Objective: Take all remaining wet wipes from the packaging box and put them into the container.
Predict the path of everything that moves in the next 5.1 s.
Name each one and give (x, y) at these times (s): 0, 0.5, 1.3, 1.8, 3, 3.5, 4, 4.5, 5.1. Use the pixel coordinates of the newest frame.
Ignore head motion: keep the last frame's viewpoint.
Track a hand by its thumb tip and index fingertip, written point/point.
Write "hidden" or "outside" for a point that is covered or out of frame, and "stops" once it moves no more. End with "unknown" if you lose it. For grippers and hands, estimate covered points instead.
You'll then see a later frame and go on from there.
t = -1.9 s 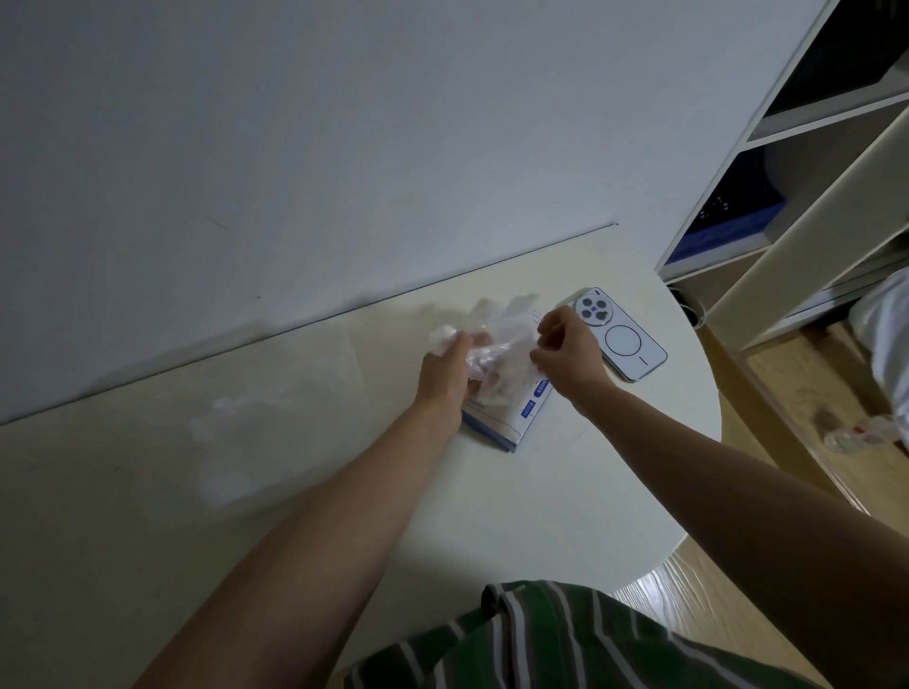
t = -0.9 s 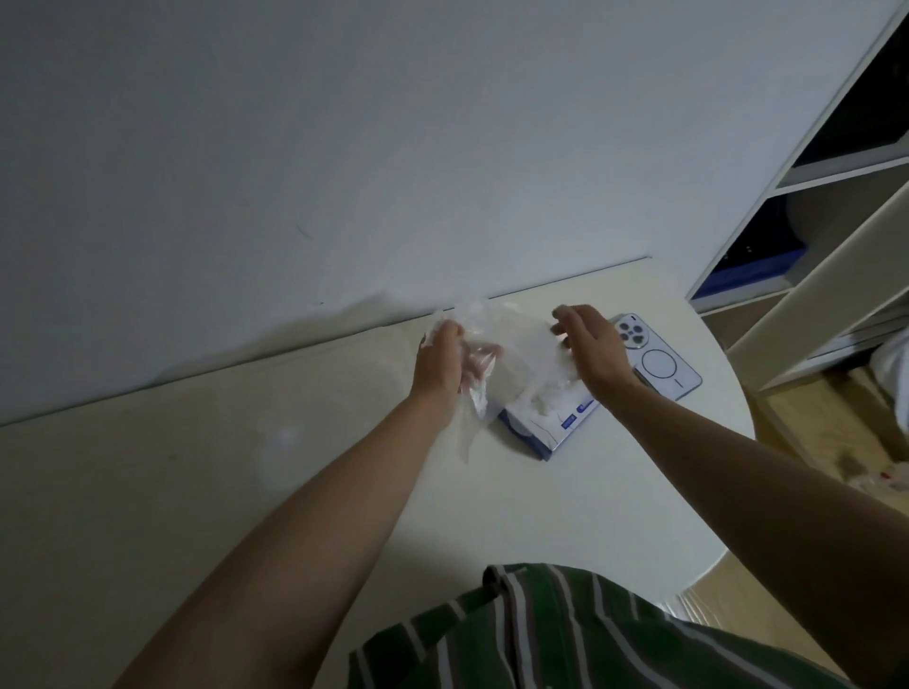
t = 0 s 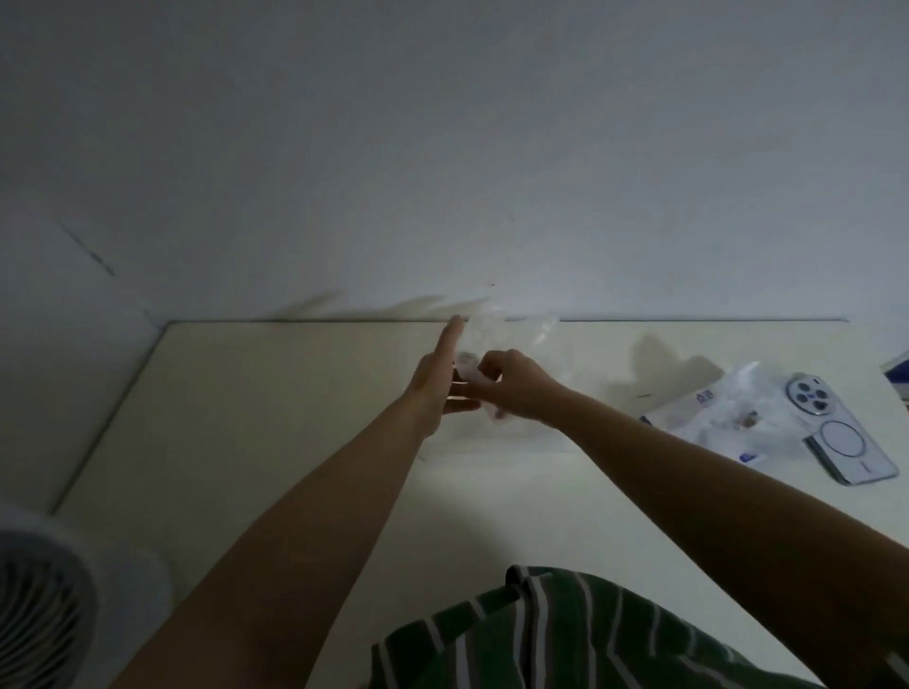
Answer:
white and blue packaging box: (721, 422) (721, 422) (721, 422) (721, 422) (721, 422) (721, 422) (721, 422) (736, 446) (722, 432)
thin translucent wipe: (500, 355) (491, 385) (489, 405) (505, 396) (486, 395) (506, 402) hidden hidden hidden
thin translucent wipe: (746, 398) (746, 398) (746, 398) (746, 398) (746, 398) (746, 398) (746, 398) (771, 394) (732, 392)
left hand: (465, 325)/(481, 368) (445, 366)/(449, 339) (476, 417)/(439, 387) (464, 379)/(455, 363) (479, 432)/(455, 382) (468, 393)/(461, 372) (697, 385)/(696, 372) (727, 415)/(710, 413) (718, 420)/(703, 407)
right hand: (459, 373)/(476, 384) (495, 391)/(487, 369) (502, 437)/(507, 379) (527, 372)/(514, 352) (508, 420)/(507, 376) (515, 367)/(500, 359) (751, 382)/(733, 373) (773, 421)/(765, 432) (713, 434)/(713, 401)

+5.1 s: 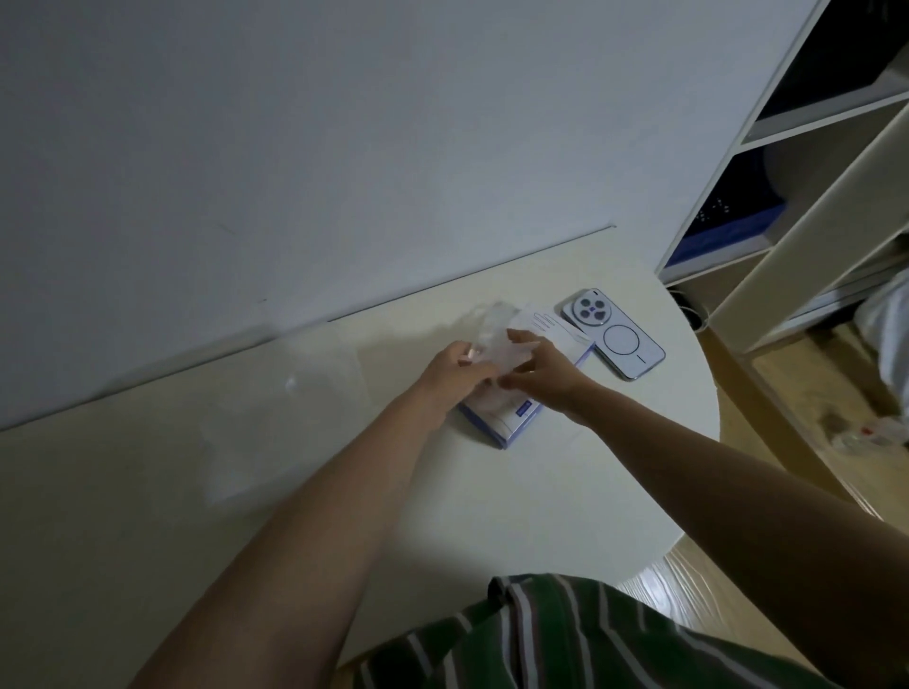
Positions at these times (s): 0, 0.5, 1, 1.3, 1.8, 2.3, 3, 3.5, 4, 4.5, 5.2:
thin translucent wipe: (497, 341) (497, 341) (480, 355) (468, 341) (400, 343) (344, 368) (260, 395) (289, 411) (300, 421) (310, 425) hidden
left hand: (498, 371)/(489, 360) (464, 357)/(466, 343) (455, 358)/(459, 348) (439, 319)/(452, 331) (356, 316)/(400, 332) (268, 363)/(278, 368) (213, 422)/(230, 410) (278, 439)/(263, 405) (300, 446)/(278, 412) (272, 362)/(260, 357) (524, 370)/(503, 340)
right hand: (493, 387)/(495, 352) (529, 349)/(537, 339) (500, 373)/(508, 352) (509, 368)/(519, 356) (431, 320)/(437, 332) (387, 287)/(388, 296) (257, 404)/(241, 403) (283, 424)/(290, 389) (310, 444)/(321, 398) (319, 353)/(299, 355) (562, 370)/(555, 363)

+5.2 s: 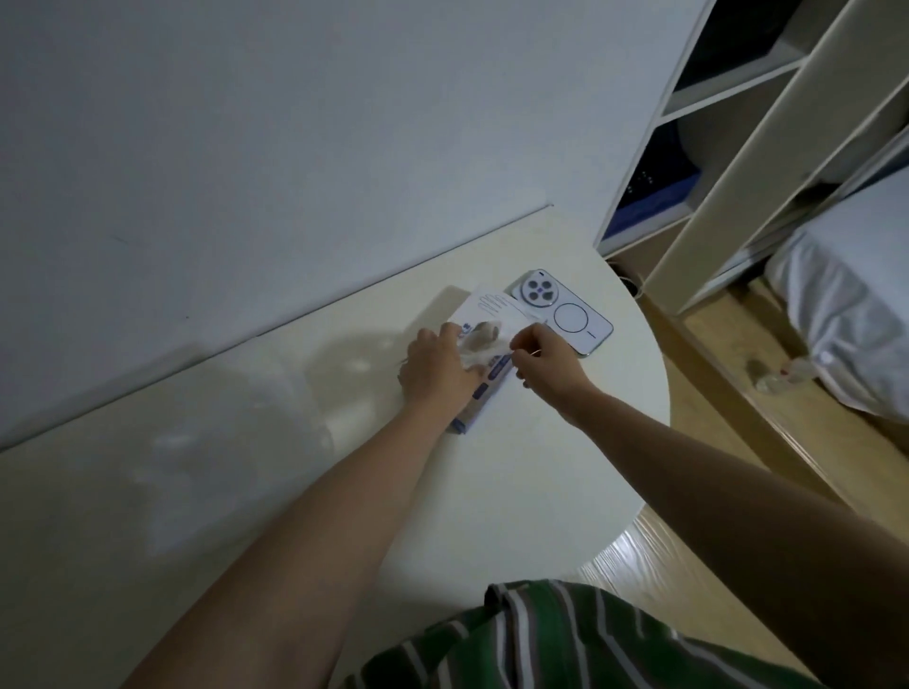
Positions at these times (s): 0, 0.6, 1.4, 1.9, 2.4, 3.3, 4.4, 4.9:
white and blue packaging box: (481, 358) (462, 359) (462, 359) (462, 359) (462, 359) (462, 359) (462, 359) (430, 340)
clear plastic container: (220, 455) (220, 455) (220, 455) (220, 455) (220, 455) (220, 455) (190, 443) (185, 438)
thin translucent wipe: (487, 345) (437, 318) (397, 313) (343, 367) (242, 444) (268, 442) hidden hidden
left hand: (481, 361)/(456, 332) (411, 312)/(428, 316) (363, 362)/(352, 330) (232, 306)/(299, 343) (175, 446)/(195, 446) (260, 480)/(215, 439) (322, 428)/(285, 408) (320, 422)/(287, 399)
right hand: (518, 356)/(511, 350) (481, 283)/(463, 313) (441, 304)/(435, 317) (272, 319)/(277, 328) (226, 410)/(209, 408) (253, 462)/(264, 424) (348, 367)/(356, 343) (398, 401)/(401, 367)

